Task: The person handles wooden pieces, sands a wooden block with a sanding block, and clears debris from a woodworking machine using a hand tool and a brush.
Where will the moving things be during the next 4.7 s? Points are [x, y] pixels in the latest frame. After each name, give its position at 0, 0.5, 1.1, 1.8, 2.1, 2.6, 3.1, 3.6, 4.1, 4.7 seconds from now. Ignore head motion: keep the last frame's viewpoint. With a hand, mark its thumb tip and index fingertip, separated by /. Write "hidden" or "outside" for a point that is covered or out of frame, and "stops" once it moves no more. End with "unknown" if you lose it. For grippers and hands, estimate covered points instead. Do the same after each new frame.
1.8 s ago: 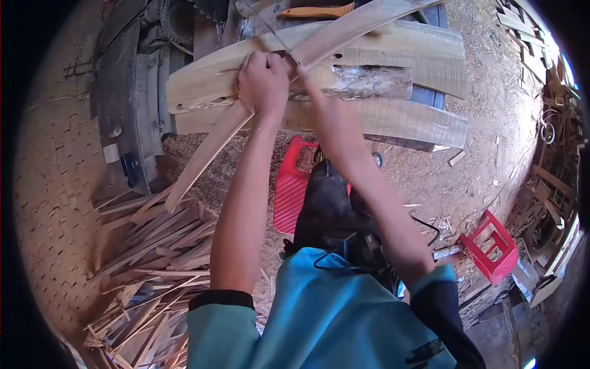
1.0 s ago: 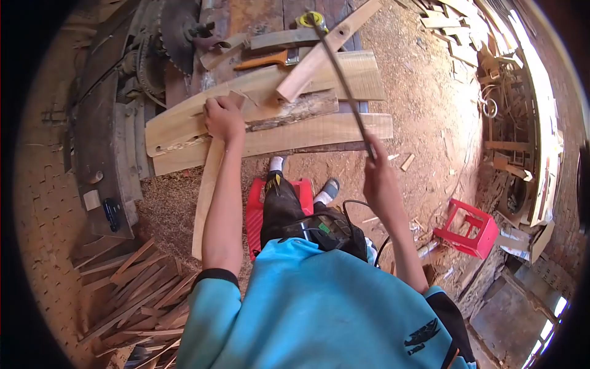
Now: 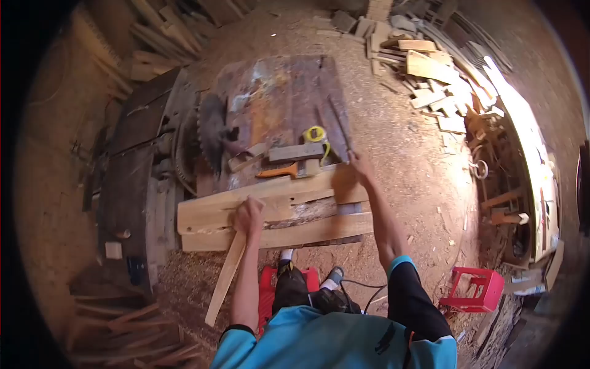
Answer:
narrow hand saw: [341, 127] [318, 132] [356, 168] [347, 110] [332, 101] [333, 102] stops
curved wooden slat: [229, 268] [233, 266] [243, 262] [255, 210] [254, 209] [258, 211] [263, 214] [267, 216] stops
curved wooden slat with a knot: [346, 184] [346, 184] [346, 184] [346, 184] [346, 184] [346, 184] [350, 206] [429, 174] [428, 222] [288, 217]
left hand: [250, 197]/[253, 206] [237, 215]/[242, 226] [380, 267]/[362, 268] [352, 233]/[344, 231] [348, 232]/[347, 225] [387, 192]/[386, 192] [369, 205]/[368, 201] [425, 192]/[421, 182] [396, 307]/[382, 307] [352, 247]/[326, 232]
right hand: [351, 151]/[349, 156] [323, 165]/[326, 154] [367, 194]/[369, 184] [363, 132]/[362, 119] [351, 126]/[347, 115] [403, 210]/[402, 209] [403, 212]/[400, 210] [413, 179]/[408, 195] [446, 179]/[428, 163] [253, 224]/[239, 196]

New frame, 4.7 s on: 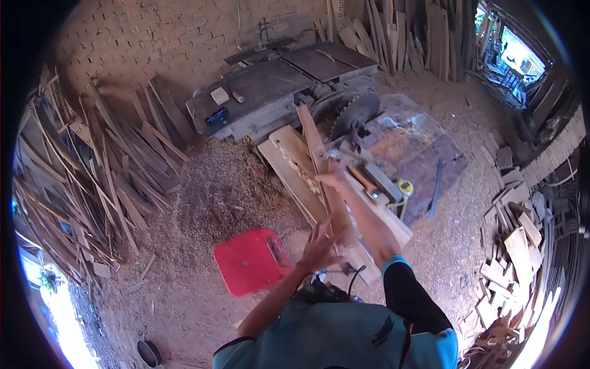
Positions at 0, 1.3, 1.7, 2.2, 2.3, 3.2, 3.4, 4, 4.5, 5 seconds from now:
curved wooden slat: [316, 152] [318, 165] [276, 136] [282, 120] [277, 119] [291, 106] [291, 99] [279, 105] [292, 90] [274, 55]
curved wooden slat with a knot: [336, 203] [321, 186] [293, 148] [296, 126] [291, 141] [367, 153] [372, 148] [413, 147] [329, 154] [309, 79]
left hand: [344, 257]/[346, 225] [330, 242]/[328, 229] [279, 103]/[279, 101] [290, 153]/[290, 132] [269, 135]/[293, 106] [300, 42]/[292, 14] [300, 32]/[293, 11] [297, 25]/[293, 10] [279, 21]/[277, 17] [253, 56]/[247, 31]
right hand: [315, 178]/[328, 158] [317, 184]/[328, 177] [283, 197]/[299, 165] [279, 197]/[290, 159] [280, 188]/[292, 150] [357, 112]/[379, 80] [370, 104]/[383, 78] [420, 116]/[434, 94] [391, 134]/[405, 116] [303, 102]/[312, 90]

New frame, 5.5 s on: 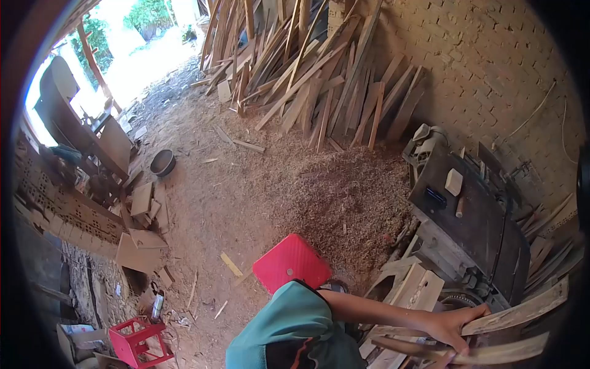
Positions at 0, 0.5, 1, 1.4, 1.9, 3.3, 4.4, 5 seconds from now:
curved wooden slat: [502, 318] [486, 269] [447, 252] [455, 267] [460, 277] [464, 248] stops
curved wooden slat with a knot: [475, 354] [472, 294] [447, 268] [458, 270] [462, 275] [473, 241] stops
left hand: [463, 355]/[487, 322] [458, 323]/[482, 290] [458, 248]/[462, 231] [477, 228]/[480, 228] [445, 212]/[446, 219] [470, 219]/[474, 219] [475, 194]/[473, 194] [472, 195]/[475, 195]
right hand: [448, 348]/[476, 351] [442, 315]/[469, 304] [389, 307]/[422, 298] [410, 275]/[427, 278] [431, 253]/[440, 263] [448, 263]/[462, 270] [415, 287]/[420, 294] [388, 269]/[390, 278]

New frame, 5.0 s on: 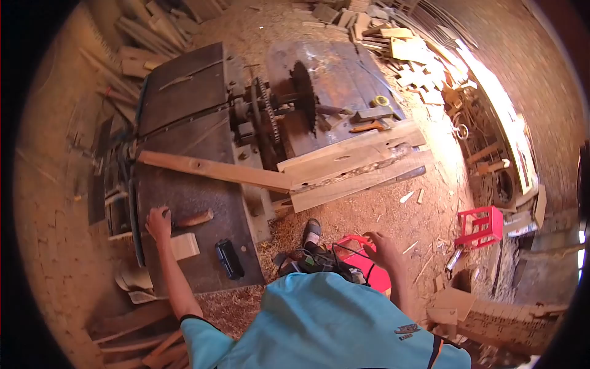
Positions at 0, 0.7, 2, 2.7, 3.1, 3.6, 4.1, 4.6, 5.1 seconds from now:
orange-handled brush: [372, 126] [372, 126] [373, 124] [401, 163] [401, 174] [396, 155] [375, 164] [383, 159] [397, 168]
left hand: [168, 214]/[165, 209] [344, 182]/[344, 155] [349, 185]/[341, 156] [346, 186]/[344, 157] [343, 186]/[342, 157] [344, 189]/[337, 159] [345, 188]/[337, 158] [344, 190]/[337, 159] [355, 147]/[351, 135]
right hand: [366, 246]/[366, 236] [375, 251]/[376, 243] [386, 126]/[382, 120] [398, 158]/[398, 150] [394, 171]/[392, 163] [388, 161]/[383, 155] [377, 168]/[375, 165] [378, 162]/[383, 161] [408, 177]/[406, 172]

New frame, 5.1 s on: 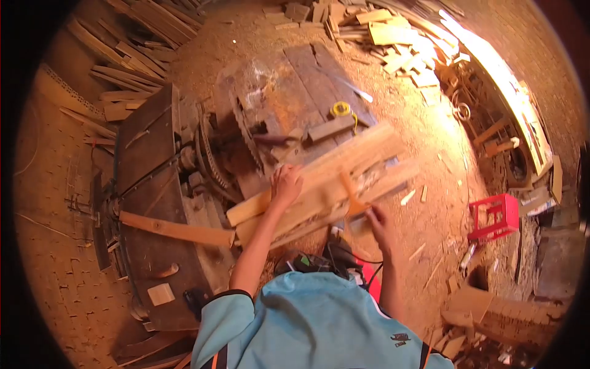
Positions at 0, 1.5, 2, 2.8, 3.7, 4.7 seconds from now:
orange-handled brush: [354, 201] [318, 171] stops
dark rectangular sanding block: [331, 128] [350, 177] [362, 217] [368, 218] [338, 194] [316, 185]
small wooden block: [288, 145] [287, 191] stops
left hand: [302, 182]/[297, 168] [277, 220]/[257, 201] [135, 272]/[134, 269] [159, 257]/[156, 253] [279, 182]/[278, 178] [284, 183]/[271, 168]
right hand: [368, 211]/[367, 204] [354, 179]/[354, 177] [364, 217]/[354, 206] [361, 231]/[356, 229] [341, 219]/[346, 196] [331, 212]/[330, 171]

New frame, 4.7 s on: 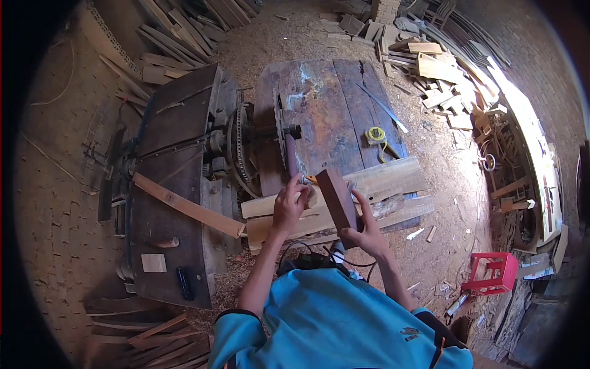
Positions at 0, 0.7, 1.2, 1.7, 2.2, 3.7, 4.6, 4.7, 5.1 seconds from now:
dark rectangular sanding block: [338, 203] [327, 202] [324, 203] [318, 200] [318, 194] [350, 224] [348, 226] stops
left hand: [308, 192]/[299, 175] [308, 194]/[298, 175] [308, 194]/[296, 177] [305, 194]/[294, 179] [305, 194]/[290, 179] [300, 193]/[301, 188] [289, 205]/[294, 204] [291, 206]/[294, 205] [307, 205]/[298, 193]
right hand: [346, 232]/[354, 193] [336, 232]/[340, 192] [332, 232]/[335, 196] [328, 229]/[329, 193] [322, 226]/[325, 190] [350, 238]/[358, 215] [342, 251]/[355, 219] [341, 251]/[355, 219] [343, 245]/[351, 214]

